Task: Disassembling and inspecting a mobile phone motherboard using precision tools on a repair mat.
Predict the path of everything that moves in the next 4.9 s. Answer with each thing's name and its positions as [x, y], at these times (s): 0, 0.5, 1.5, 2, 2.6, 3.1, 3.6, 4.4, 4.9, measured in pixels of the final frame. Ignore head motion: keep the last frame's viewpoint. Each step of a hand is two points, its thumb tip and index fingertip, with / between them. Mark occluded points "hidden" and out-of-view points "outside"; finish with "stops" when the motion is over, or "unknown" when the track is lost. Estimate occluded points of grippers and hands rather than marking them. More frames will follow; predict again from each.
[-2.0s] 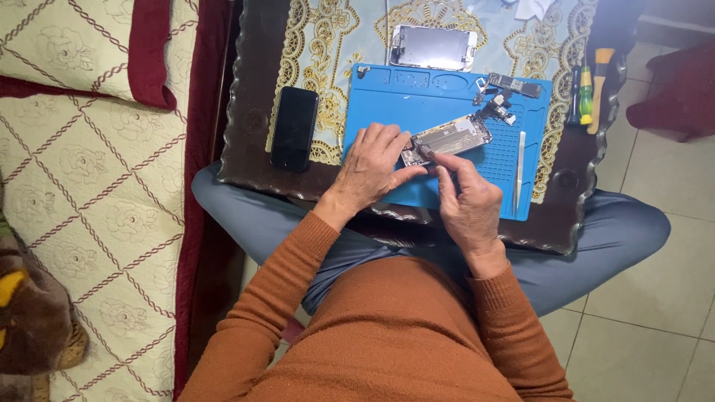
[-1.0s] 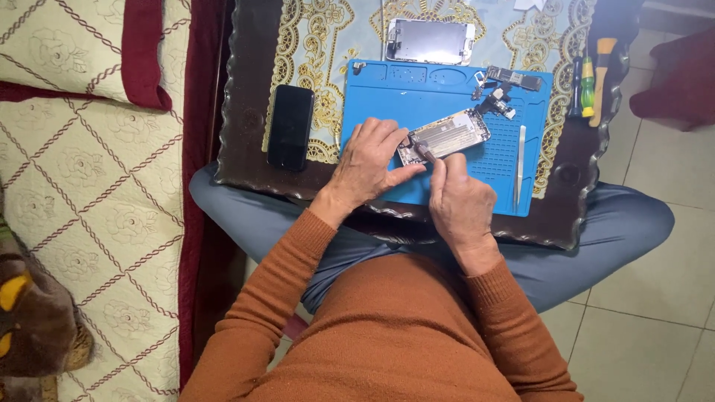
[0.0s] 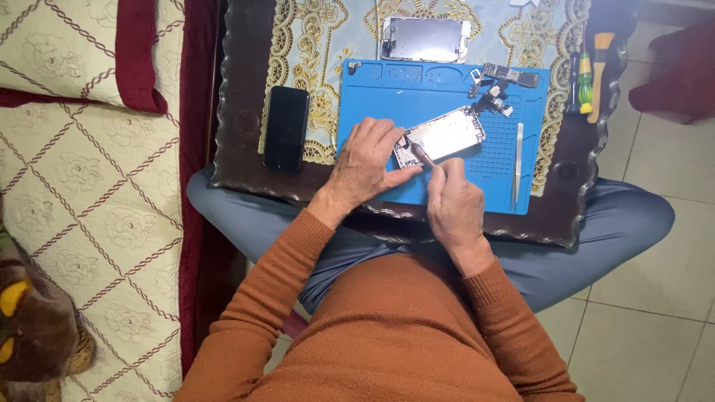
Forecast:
brown precision screwdriver: [425, 156] [428, 159] [423, 162] [421, 159] [422, 163] [418, 158] [422, 154] [430, 140] [452, 145]
left hand: [423, 171]/[402, 129] [423, 172]/[403, 130] [423, 172]/[403, 129] [423, 171]/[404, 129] [421, 172]/[403, 130] [421, 171]/[404, 128] [414, 161]/[399, 122] [408, 109]/[405, 114] [395, 116]/[395, 107]
right hand: [437, 169]/[440, 176] [437, 171]/[444, 171] [421, 176]/[436, 177] [428, 167]/[435, 182] [424, 173]/[434, 176] [426, 163]/[431, 182] [431, 164]/[433, 181] [436, 151]/[440, 165] [451, 148]/[459, 145]

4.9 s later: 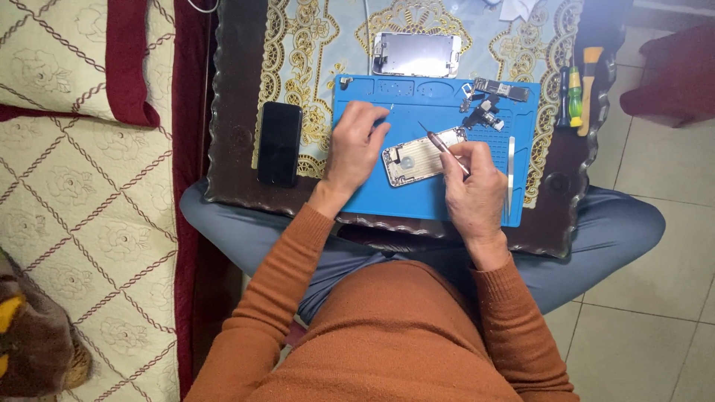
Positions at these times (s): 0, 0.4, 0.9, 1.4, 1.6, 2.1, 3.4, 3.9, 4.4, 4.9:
brown precision screwdriver: [445, 151] [440, 156] [433, 141] [428, 125] [426, 132] [413, 149] stops
left hand: [388, 124]/[388, 115] [393, 141]/[389, 140] [395, 140]/[390, 142] [380, 131]/[382, 130] [374, 125]/[377, 123] [374, 127]/[383, 133] [371, 131]/[376, 138] stops
right hand: [444, 154]/[451, 151] [446, 162]/[448, 155] [439, 150]/[438, 143] [436, 133]/[433, 126] [436, 138]/[433, 132] [428, 152]/[422, 149] [423, 158]/[416, 154] [423, 158]/[416, 154] [422, 158]/[415, 155] [428, 156]/[421, 153]

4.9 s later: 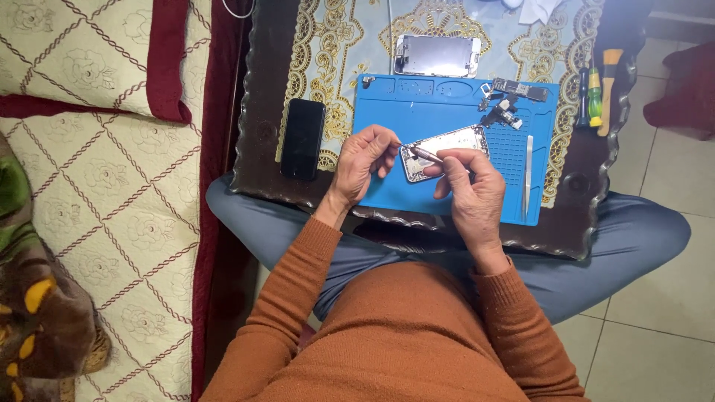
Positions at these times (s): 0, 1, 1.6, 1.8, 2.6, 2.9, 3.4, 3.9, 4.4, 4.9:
brown precision screwdriver: [429, 156] [430, 163] [450, 164] [449, 167] [432, 163] stops
left hand: [387, 132]/[396, 143] [391, 135]/[401, 145] [425, 186]/[409, 138] [420, 177]/[408, 138] stops
right hand: [445, 158]/[438, 155] [441, 172]/[438, 168] [460, 179]/[456, 173] [456, 179]/[453, 166] [439, 172]/[436, 162] [440, 172]/[436, 162] [441, 171]/[437, 162] [442, 171]/[438, 162] [440, 170]/[437, 162] [439, 171]/[445, 170]

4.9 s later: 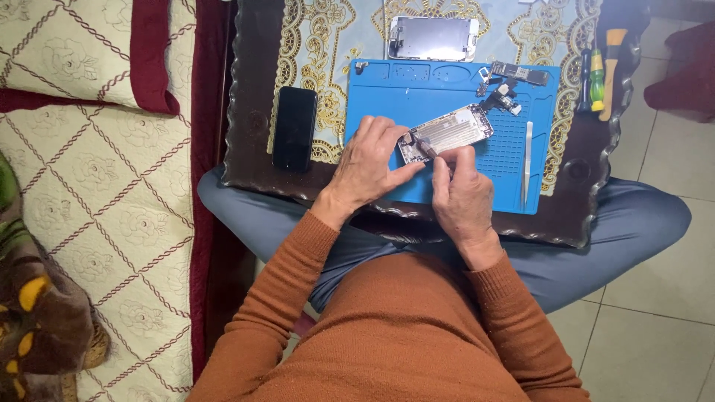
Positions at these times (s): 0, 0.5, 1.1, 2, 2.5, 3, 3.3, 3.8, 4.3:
silver phone back housing: [445, 135] [444, 134] [445, 135] [446, 135] [444, 136] [444, 134] [444, 134] [440, 144] [426, 159]
brown precision screwdriver: [430, 152] [429, 152] [429, 153] [430, 153] [428, 153] [430, 157] [432, 157] [433, 156] [453, 116]
left hand: [422, 164]/[406, 129] [422, 165]/[406, 129] [422, 166]/[407, 129] [424, 166]/[407, 130] [422, 165]/[406, 129] [421, 165]/[406, 126] [421, 164]/[407, 126] [409, 170]/[404, 128] [394, 142]/[391, 136]
right hand: [437, 161]/[443, 160] [437, 159]/[444, 164] [438, 157]/[446, 166] [442, 155]/[450, 167] [436, 163]/[443, 168] [425, 163]/[443, 169] [429, 165]/[443, 168] [433, 170]/[444, 175] [460, 128]/[467, 128]

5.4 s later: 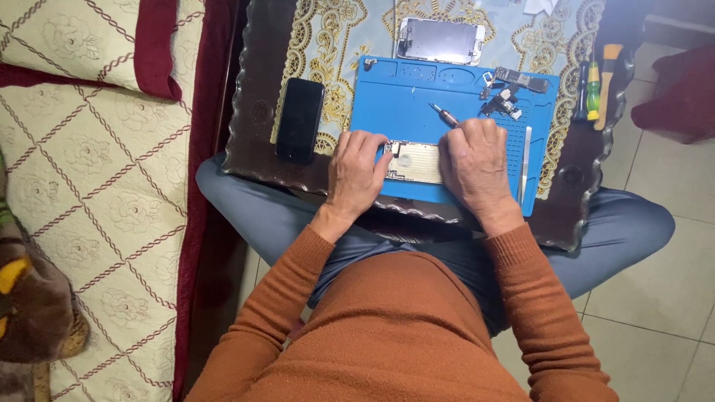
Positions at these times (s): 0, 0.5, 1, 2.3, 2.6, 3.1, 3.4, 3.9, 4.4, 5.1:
silver phone back housing: [422, 163] [407, 163] [405, 179] [417, 190] [420, 190] [406, 194] [406, 192] [405, 193] [405, 198] [423, 195]
brown precision screwdriver: [448, 118] [443, 113] [462, 124] stops
left hand: [393, 154]/[387, 141] [393, 157]/[388, 139] [389, 159]/[393, 156] [390, 151]/[398, 153] [388, 149]/[399, 156] [388, 170]/[396, 167] [393, 170]/[398, 171] [391, 171]/[396, 172] [394, 172]/[400, 176] [384, 161]/[398, 173]
right hand: [446, 135]/[452, 147] [425, 137]/[428, 146] [412, 162]/[412, 159] [415, 165]/[412, 173] [418, 166]/[413, 176] [407, 172]/[409, 175] [410, 172]/[412, 173] [409, 172]/[413, 176] [410, 176]/[415, 179] [418, 174]/[413, 187]

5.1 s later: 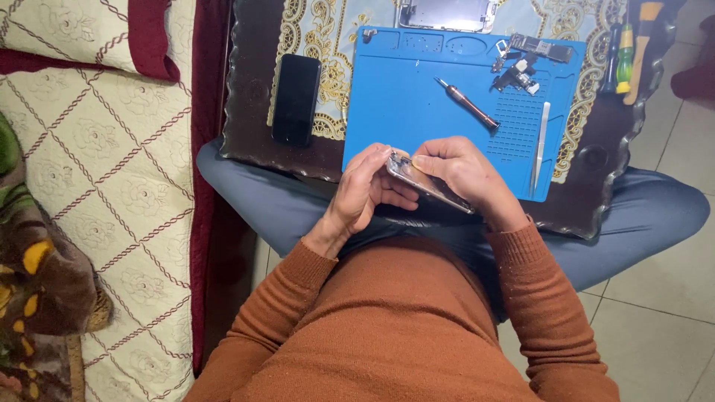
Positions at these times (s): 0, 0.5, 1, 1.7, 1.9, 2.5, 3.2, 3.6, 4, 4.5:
silver phone back housing: [427, 182] [424, 183] [419, 189] [410, 181] [409, 180] [416, 174] [420, 151] stops
brown precision screwdriver: [469, 104] [469, 104] [469, 104] [469, 104] [469, 104] [469, 104] [465, 101] [437, 159] [422, 168] [421, 165]
left hand: [384, 146]/[401, 158] [379, 152]/[399, 160] [382, 159]/[399, 163] [389, 169]/[397, 170] [388, 165]/[399, 170] [390, 166]/[401, 171] [382, 160]/[391, 163] stops
right hand: [421, 160]/[417, 173] [418, 161]/[418, 177] [414, 167]/[416, 177] [399, 157]/[411, 156] [398, 157]/[410, 158] [425, 138]/[428, 132] [472, 122]/[480, 117] [455, 176]/[454, 172] [436, 177]/[432, 173] [433, 172]/[430, 170]

